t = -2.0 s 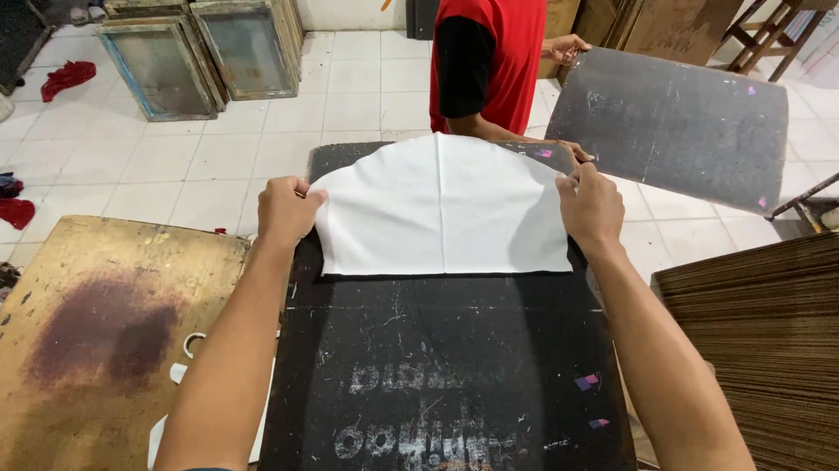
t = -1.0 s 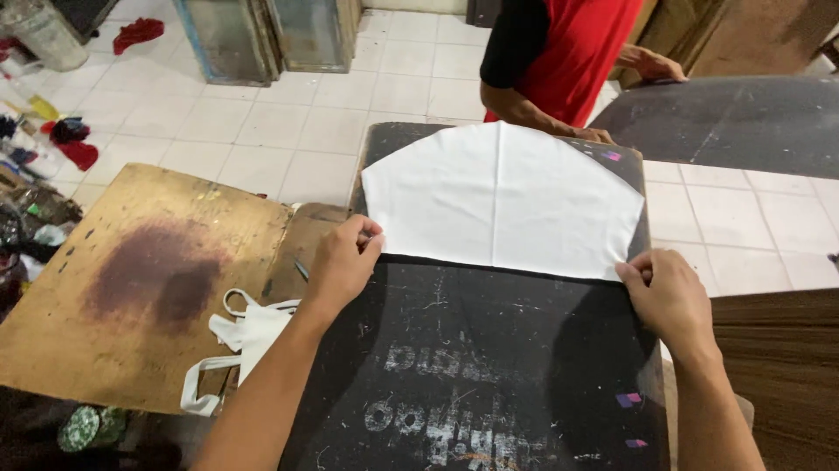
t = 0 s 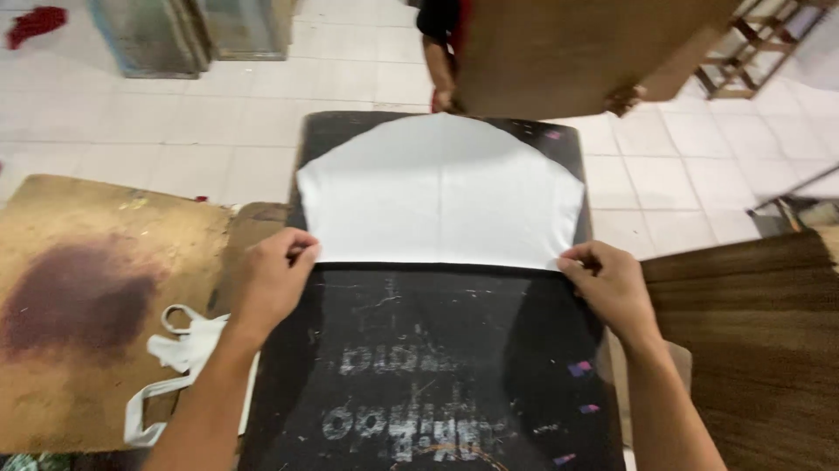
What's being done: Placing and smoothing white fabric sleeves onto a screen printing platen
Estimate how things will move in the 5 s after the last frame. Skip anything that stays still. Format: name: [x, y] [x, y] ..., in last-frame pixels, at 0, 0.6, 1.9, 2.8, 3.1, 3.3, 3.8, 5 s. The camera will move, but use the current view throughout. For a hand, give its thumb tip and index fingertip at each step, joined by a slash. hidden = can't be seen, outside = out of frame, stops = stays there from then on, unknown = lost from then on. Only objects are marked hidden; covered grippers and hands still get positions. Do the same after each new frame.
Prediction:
left hand: [313, 248]/[315, 243] [312, 260]/[312, 256] [311, 269]/[311, 270] [419, 291]/[444, 267] [413, 344]/[427, 295] [428, 359]/[421, 287] [416, 323]/[408, 259] [389, 222]/[363, 183]
right hand: [563, 264]/[567, 256] [566, 279]/[568, 273] [562, 289]/[565, 290] [449, 248]/[421, 222] [457, 326]/[427, 286] [454, 345]/[429, 294] [454, 349]/[429, 295] [451, 211]/[472, 174]

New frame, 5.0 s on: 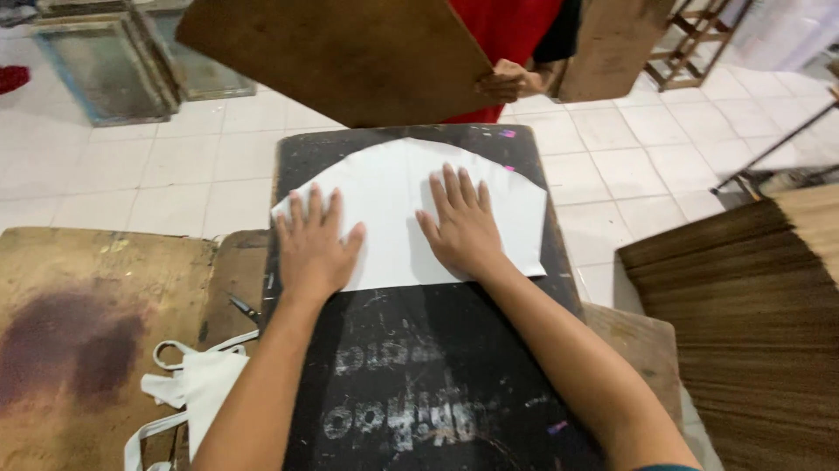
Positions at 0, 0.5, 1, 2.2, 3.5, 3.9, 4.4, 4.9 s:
white fabric sleeve: [212, 390] [212, 390] [212, 390] [212, 390] [212, 390] [224, 410] [87, 364] outside
left hand: [363, 229]/[335, 197] [193, 321]/[175, 301] [241, 447]/[240, 440] [258, 458]/[248, 444] [253, 466]/[251, 448] [222, 425]/[225, 425] outside outside
right hand: [419, 212]/[436, 178] [671, 376]/[668, 369] outside outside outside outside outside outside/[331, 408]

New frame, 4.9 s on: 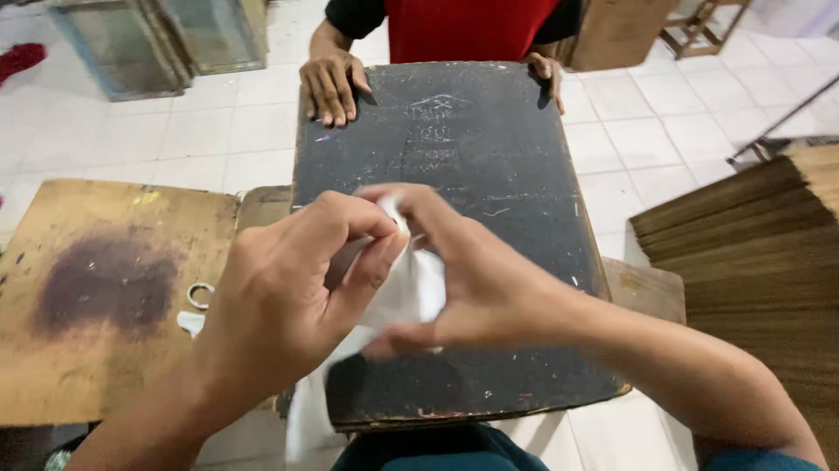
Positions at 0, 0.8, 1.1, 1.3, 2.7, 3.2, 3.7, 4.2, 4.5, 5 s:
white fabric sleeve: [393, 294] [552, 145] [438, 119] [435, 24] [427, 136] [425, 128] [426, 123] [430, 129] stops
left hand: [382, 244]/[377, 246] [331, 207]/[324, 227] [291, 50]/[288, 82] outside [305, 118]/[301, 119] [323, 150]/[312, 139] [324, 174]/[326, 174] [329, 179]/[327, 179] [329, 181]/[327, 179] [325, 190]/[325, 195]
right hand: [386, 337]/[375, 203] outside [593, 29]/[596, 42] outside [546, 104]/[551, 106] [535, 164]/[547, 165] [536, 161]/[543, 160] [545, 170]/[545, 165] [548, 172]/[548, 167] [547, 179]/[549, 183]

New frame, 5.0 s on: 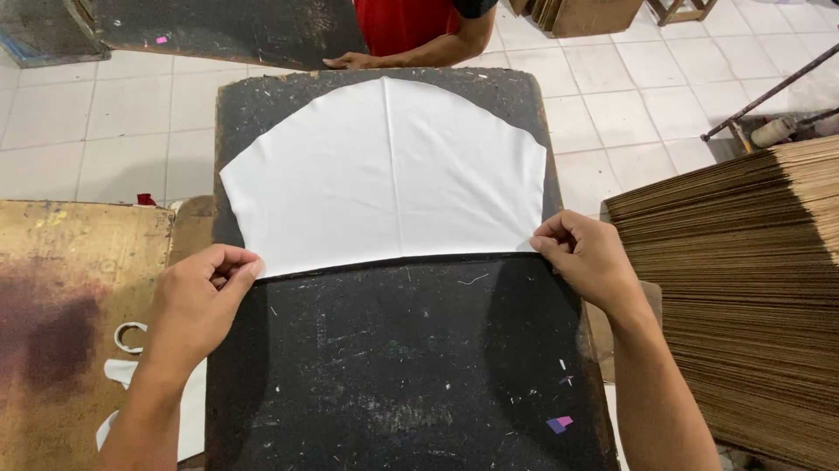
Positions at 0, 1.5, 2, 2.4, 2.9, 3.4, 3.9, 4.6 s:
left hand: [256, 267]/[257, 269] [368, 255]/[356, 267] [391, 310]/[384, 244] [324, 321]/[269, 246] [370, 325]/[335, 254] [444, 323]/[421, 246] [390, 216]/[357, 145] [346, 168]/[302, 127]
right hand: [537, 242]/[539, 246] [423, 254]/[417, 260] [405, 280]/[390, 251] [398, 324]/[370, 260] [447, 307]/[436, 246] [472, 228]/[480, 179] [410, 241]/[388, 201] [397, 156]/[391, 115]

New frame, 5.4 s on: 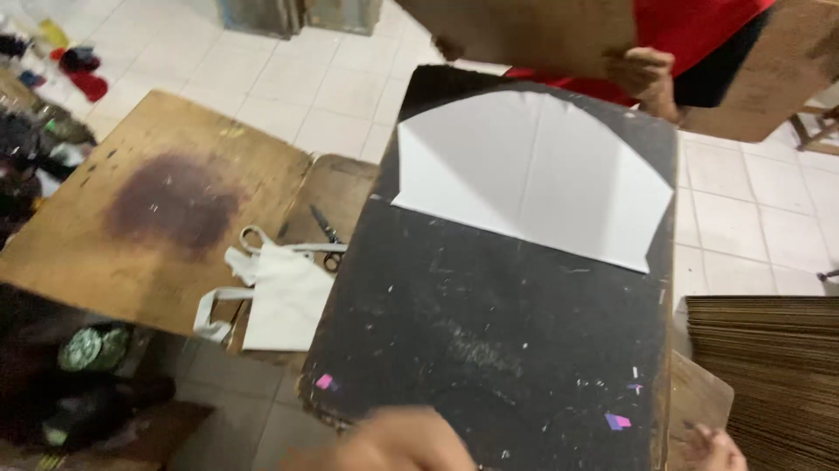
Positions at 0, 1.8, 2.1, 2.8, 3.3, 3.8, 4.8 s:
right hand: [717, 433]/[712, 426] outside outside outside [417, 465]/[419, 467] outside [635, 345]/[660, 364]

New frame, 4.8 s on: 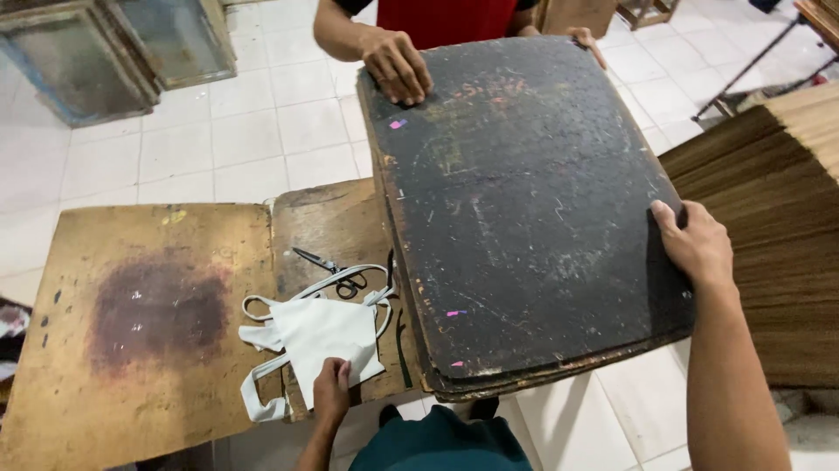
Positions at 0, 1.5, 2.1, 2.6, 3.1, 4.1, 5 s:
white fabric sleeve: [328, 340] [292, 298] [637, 241] [607, 155] [559, 111] [503, 103] [491, 113]
left hand: [348, 363]/[347, 369] [227, 273]/[223, 276] [742, 225]/[734, 213] [639, 190]/[606, 205] [486, 74]/[450, 110] [436, 140]/[413, 115] [385, 105]/[381, 109]
right hand: [656, 205]/[674, 212] [670, 221]/[684, 208] [723, 286]/[680, 192] outside outside [619, 101]/[620, 84] [608, 60]/[618, 60]

